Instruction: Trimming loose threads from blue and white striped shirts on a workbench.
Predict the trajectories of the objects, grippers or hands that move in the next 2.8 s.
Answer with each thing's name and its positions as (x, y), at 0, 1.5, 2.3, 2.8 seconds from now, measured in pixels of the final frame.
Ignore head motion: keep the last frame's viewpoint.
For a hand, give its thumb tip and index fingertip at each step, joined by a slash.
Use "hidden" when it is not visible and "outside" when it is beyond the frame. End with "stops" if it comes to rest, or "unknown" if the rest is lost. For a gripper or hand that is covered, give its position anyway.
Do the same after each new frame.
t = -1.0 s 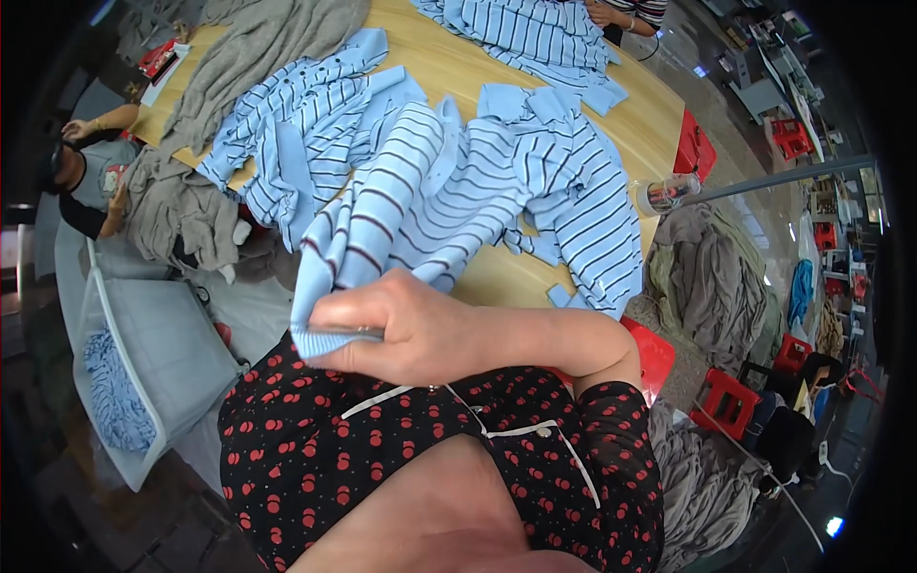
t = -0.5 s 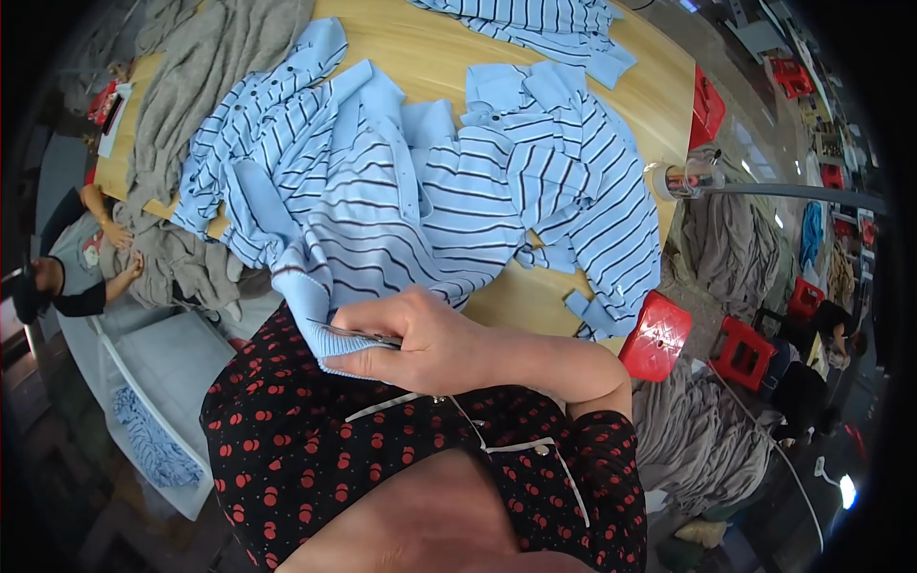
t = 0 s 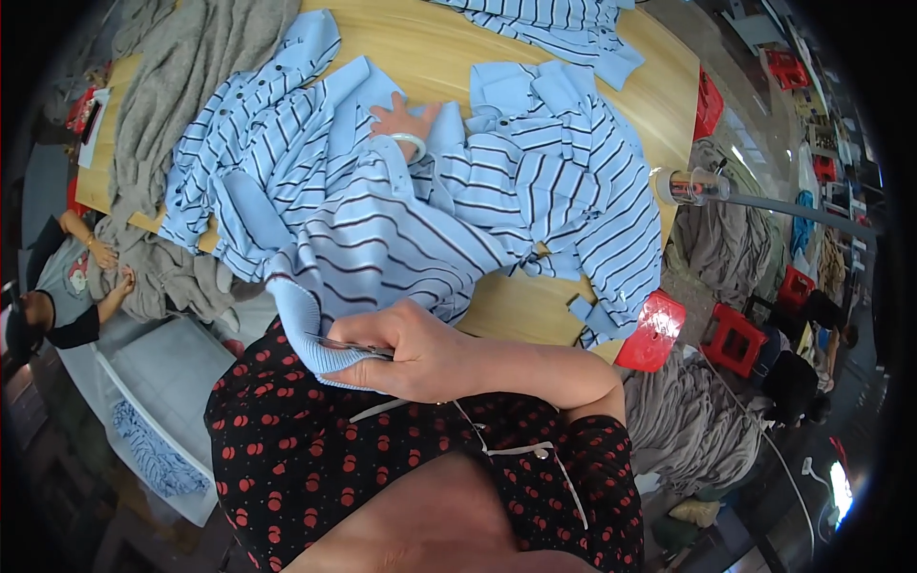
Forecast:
blue striped collared shirt: (384, 244) (500, 482) (421, 396) (324, 438)
small metal thread snips: (362, 348) (592, 472) (543, 193) hidden
left hand: (439, 108)/(395, 97) (599, 326)/(609, 275) (381, 462)/(378, 443) outside
right hand: (332, 379)/(333, 362) (574, 506)/(564, 469) (507, 202)/(496, 208) (347, 245)/(356, 223)

